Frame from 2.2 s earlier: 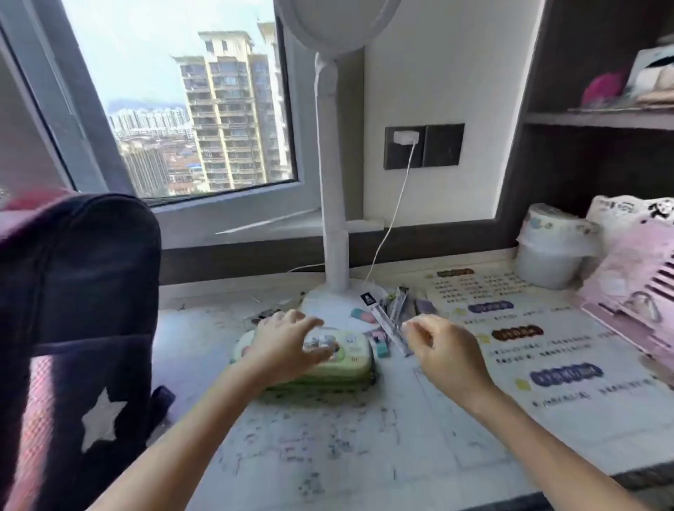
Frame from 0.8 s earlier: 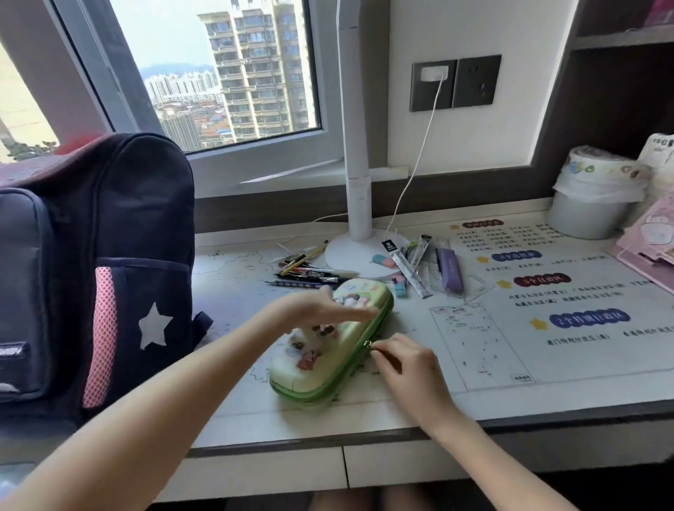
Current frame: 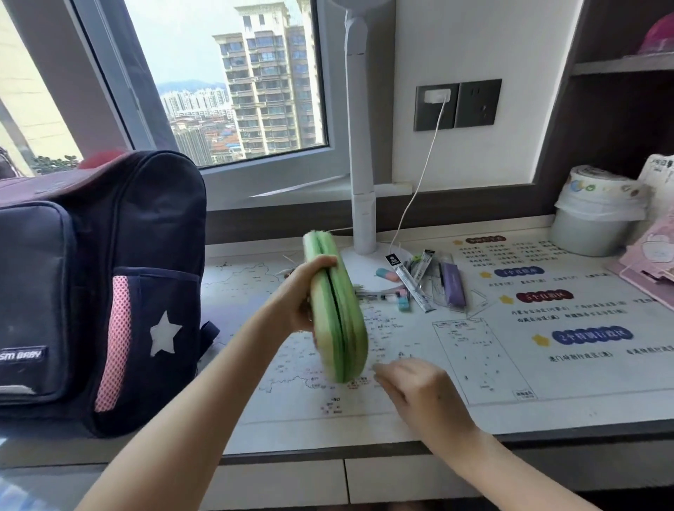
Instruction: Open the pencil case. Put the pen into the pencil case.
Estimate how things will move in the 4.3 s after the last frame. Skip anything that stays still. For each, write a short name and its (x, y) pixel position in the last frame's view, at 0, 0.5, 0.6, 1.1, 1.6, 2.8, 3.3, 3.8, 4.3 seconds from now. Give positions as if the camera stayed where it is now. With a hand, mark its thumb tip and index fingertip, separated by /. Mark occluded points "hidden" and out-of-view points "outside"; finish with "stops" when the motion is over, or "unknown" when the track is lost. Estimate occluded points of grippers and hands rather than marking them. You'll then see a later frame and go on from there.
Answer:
green zippered pencil case: (336, 307) (380, 379) (380, 380) (369, 369) (383, 380) (376, 375) stops
clear pen with black grip: hidden hidden hidden hidden (343, 297) (333, 378) (359, 378) (377, 372) hidden
small clear set square: (475, 302) (475, 302) (475, 302) (475, 302) (475, 302) (475, 302) (475, 302) (478, 302) (492, 314)
left hand: (346, 265)/(338, 279) (420, 391)/(428, 325) (413, 369)/(422, 323) (326, 308)/(337, 292) (300, 295)/(306, 289) (313, 387)/(319, 383) (342, 386)/(344, 390) (396, 393)/(388, 375) (390, 424)/(397, 390)
right hand: (369, 380)/(370, 373) (425, 387)/(434, 301) (428, 387)/(437, 305) (428, 290)/(423, 290) (368, 292)/(374, 286) (408, 350)/(406, 350) (410, 351)/(408, 353) (455, 306)/(486, 290) (476, 320)/(501, 312)

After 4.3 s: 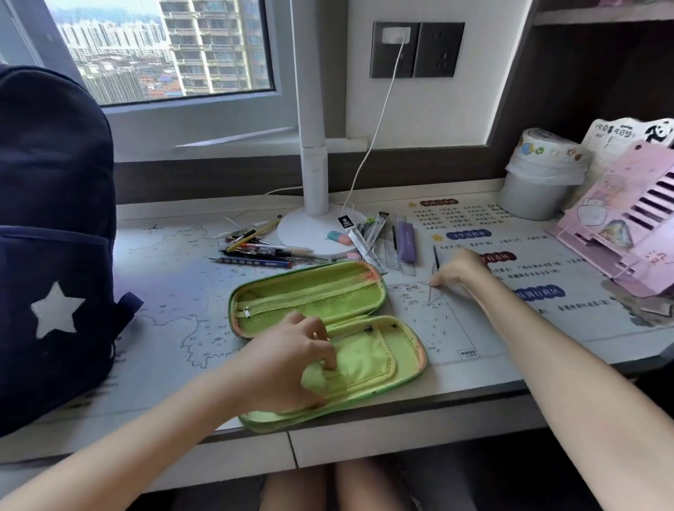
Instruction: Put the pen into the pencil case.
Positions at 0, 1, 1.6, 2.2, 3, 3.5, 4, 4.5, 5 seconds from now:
green zippered pencil case: (324, 343) (323, 348) (320, 336) (311, 331) (312, 329) (309, 327) (302, 329) (308, 329) (309, 330)
small clear set square: (441, 277) (363, 318) (314, 361) stops
clear straight ruler: hidden hidden (407, 252) (404, 248) (408, 222) (321, 361) (297, 365) (314, 357) (314, 357)
left hand: (335, 395)/(344, 359) (307, 300)/(300, 293) (307, 286)/(302, 290) (297, 287)/(295, 289) (297, 284)/(294, 286) (280, 298)/(267, 272) (281, 316)/(281, 292) (279, 299)/(283, 291) (283, 296)/(287, 286)
right hand: (426, 284)/(449, 276) (385, 310)/(386, 314) (415, 313)/(419, 313) (416, 296)/(410, 283) (460, 251)/(456, 254) (387, 339)/(395, 353) (338, 357)/(325, 343) (404, 268)/(421, 276) (424, 249)/(424, 254)

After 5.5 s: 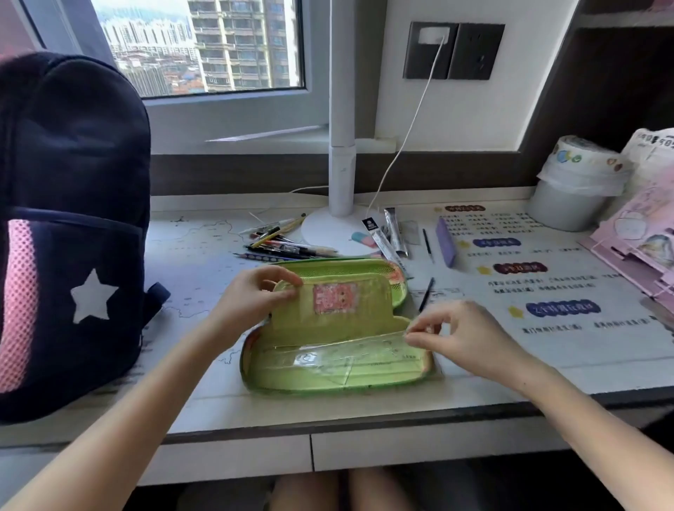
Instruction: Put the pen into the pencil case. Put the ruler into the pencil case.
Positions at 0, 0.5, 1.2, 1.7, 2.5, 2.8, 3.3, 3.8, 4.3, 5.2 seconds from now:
green zippered pencil case: (335, 328) (333, 329) (333, 324) (337, 325) (335, 324) (335, 324) (335, 324) (338, 323) (347, 336) (349, 337)
long clear set square: (363, 351) (354, 362) (354, 362) (354, 362) hidden hidden hidden hidden hidden hidden
small clear protractor: (411, 233) (411, 233) (413, 227) (418, 205) hidden hidden hidden hidden hidden hidden
thin black pen refill: (425, 297) (425, 297) (425, 297) (425, 297) (425, 297) (426, 300) (411, 266) (274, 271) (331, 279) (389, 265)
left hand: (300, 290)/(306, 283) (304, 285)/(309, 284) (303, 283)/(311, 282) (300, 283)/(306, 281) (296, 370)/(309, 369) (302, 317)/(309, 322) (261, 279)/(261, 273) (263, 273)/(268, 272) (276, 278)/(281, 276) (294, 285)/(299, 280)
right hand: (404, 340)/(404, 340) (419, 241)/(421, 234) (414, 243)/(409, 225) (420, 204)/(415, 187) (435, 333)/(428, 324) (441, 309)/(426, 306) (422, 277)/(423, 278) (266, 282)/(279, 282) (326, 287)/(339, 297) (383, 266)/(387, 273)

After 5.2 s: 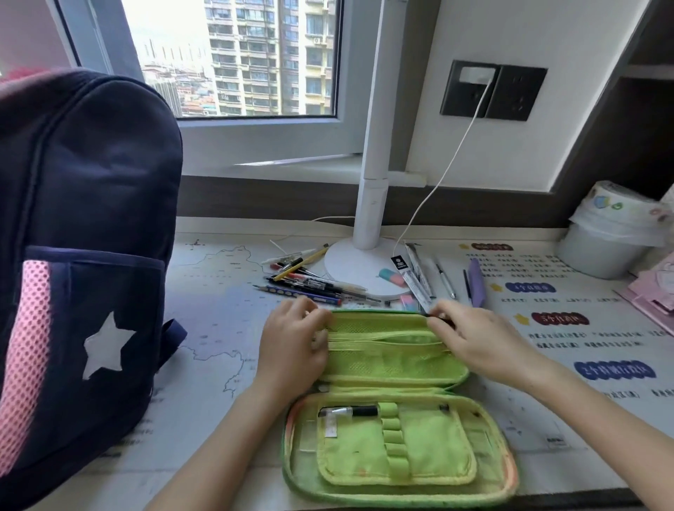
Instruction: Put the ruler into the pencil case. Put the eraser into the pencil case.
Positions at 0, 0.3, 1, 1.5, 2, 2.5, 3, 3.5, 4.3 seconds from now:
green zippered pencil case: (393, 401) (391, 399) (393, 393) (396, 395) (396, 397) (395, 395) (406, 403) stops
thin black pen refill: (436, 317) (388, 330) (363, 358) hidden hidden hidden hidden hidden hidden
white refill packet with black label: (416, 287) (416, 287) (416, 287) (415, 291) (417, 247) (376, 334) (395, 374) stops
white gel pen: (419, 271) (419, 271) (419, 271) (419, 271) (419, 271) (419, 271) (419, 271) (419, 271) (435, 274)
left hand: (325, 330)/(329, 324) (360, 339)/(350, 337) (356, 341)/(346, 340) (359, 337)/(347, 338) (358, 335)/(348, 335) (356, 334)/(349, 336) (368, 351)/(359, 349) (363, 348)/(359, 349) (371, 343)/(360, 343)
right hand: (426, 317)/(430, 324) (392, 318)/(382, 316) (379, 301)/(375, 304) (423, 296)/(435, 312) (412, 267)/(412, 267) (377, 331)/(371, 335) (410, 295)/(435, 299) (444, 271)/(442, 284) (435, 274)/(447, 272)

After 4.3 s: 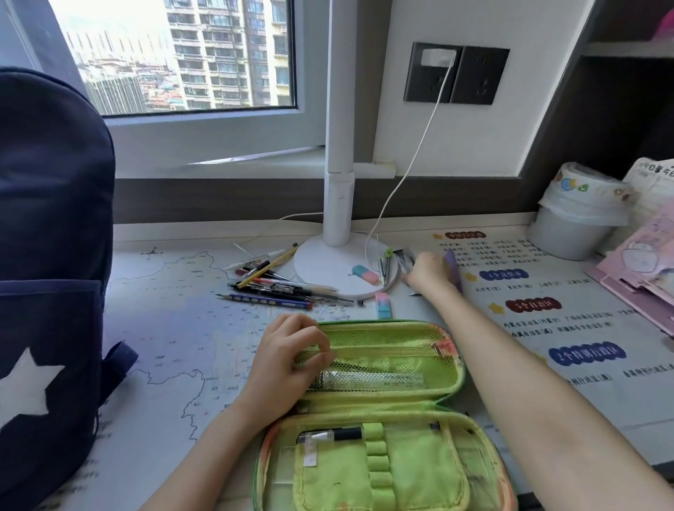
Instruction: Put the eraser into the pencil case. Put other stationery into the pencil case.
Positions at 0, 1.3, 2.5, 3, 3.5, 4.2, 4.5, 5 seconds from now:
green zippered pencil case: (379, 417) (378, 420) (380, 430) stops
white gel pen: (409, 268) (370, 330) (332, 480) (339, 474) (337, 461) (338, 470) (334, 463) (333, 461)
left hand: (340, 350)/(328, 351) (339, 354)/(330, 355) (311, 455)/(306, 451) (346, 455)/(335, 456) (347, 447)/(342, 449) (428, 480)/(412, 447) (411, 456)/(393, 448) (408, 459)/(395, 448)
right hand: (408, 268)/(421, 265) (401, 336)/(404, 330) (409, 428)/(405, 432) (408, 447)/(404, 435) (394, 470)/(387, 450) (428, 415)/(432, 447) (422, 419)/(428, 446) (417, 427)/(423, 445)

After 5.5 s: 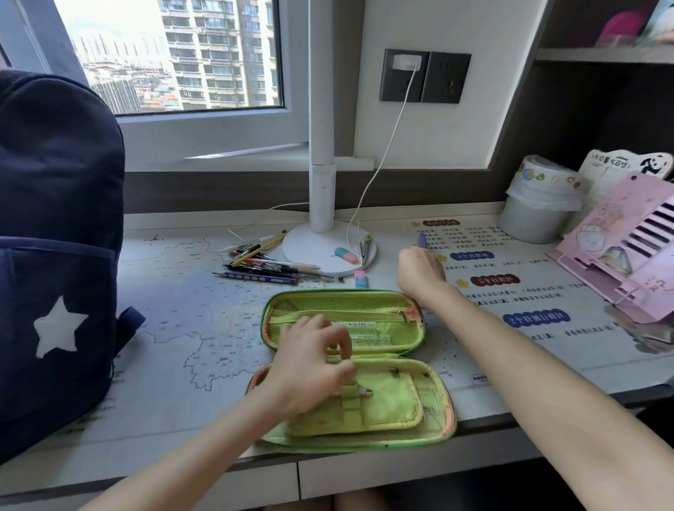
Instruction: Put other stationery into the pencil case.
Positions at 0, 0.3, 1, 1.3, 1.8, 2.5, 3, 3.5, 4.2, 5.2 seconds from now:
short black pen refill: (390, 276) (375, 287) (337, 314) hidden hidden hidden hidden hidden hidden hidden
metal compass with green top: (365, 250) (365, 250) (365, 250) (365, 250) (384, 246) (353, 310) (325, 312) (325, 312) hidden hidden
long purple box: (423, 250) (434, 258) (433, 256) (433, 256) (433, 256) (433, 256) (434, 255) (399, 253) (335, 302) hidden
left hand: (354, 363)/(350, 359) (327, 304)/(329, 303) (318, 312)/(309, 319) (318, 308)/(308, 319) (323, 307)/(322, 296) (311, 292)/(312, 299) (315, 288)/(318, 293) (315, 315)/(303, 327) (312, 304)/(305, 312) (401, 305)/(382, 291)
right hand: (410, 267)/(401, 269) (423, 264)/(422, 261) (342, 314)/(330, 311) (369, 245)/(374, 244) (379, 253)/(385, 254) (363, 318)/(367, 315) (420, 259)/(429, 249) (422, 271)/(413, 262) (345, 288)/(352, 301) (405, 295)/(395, 305)

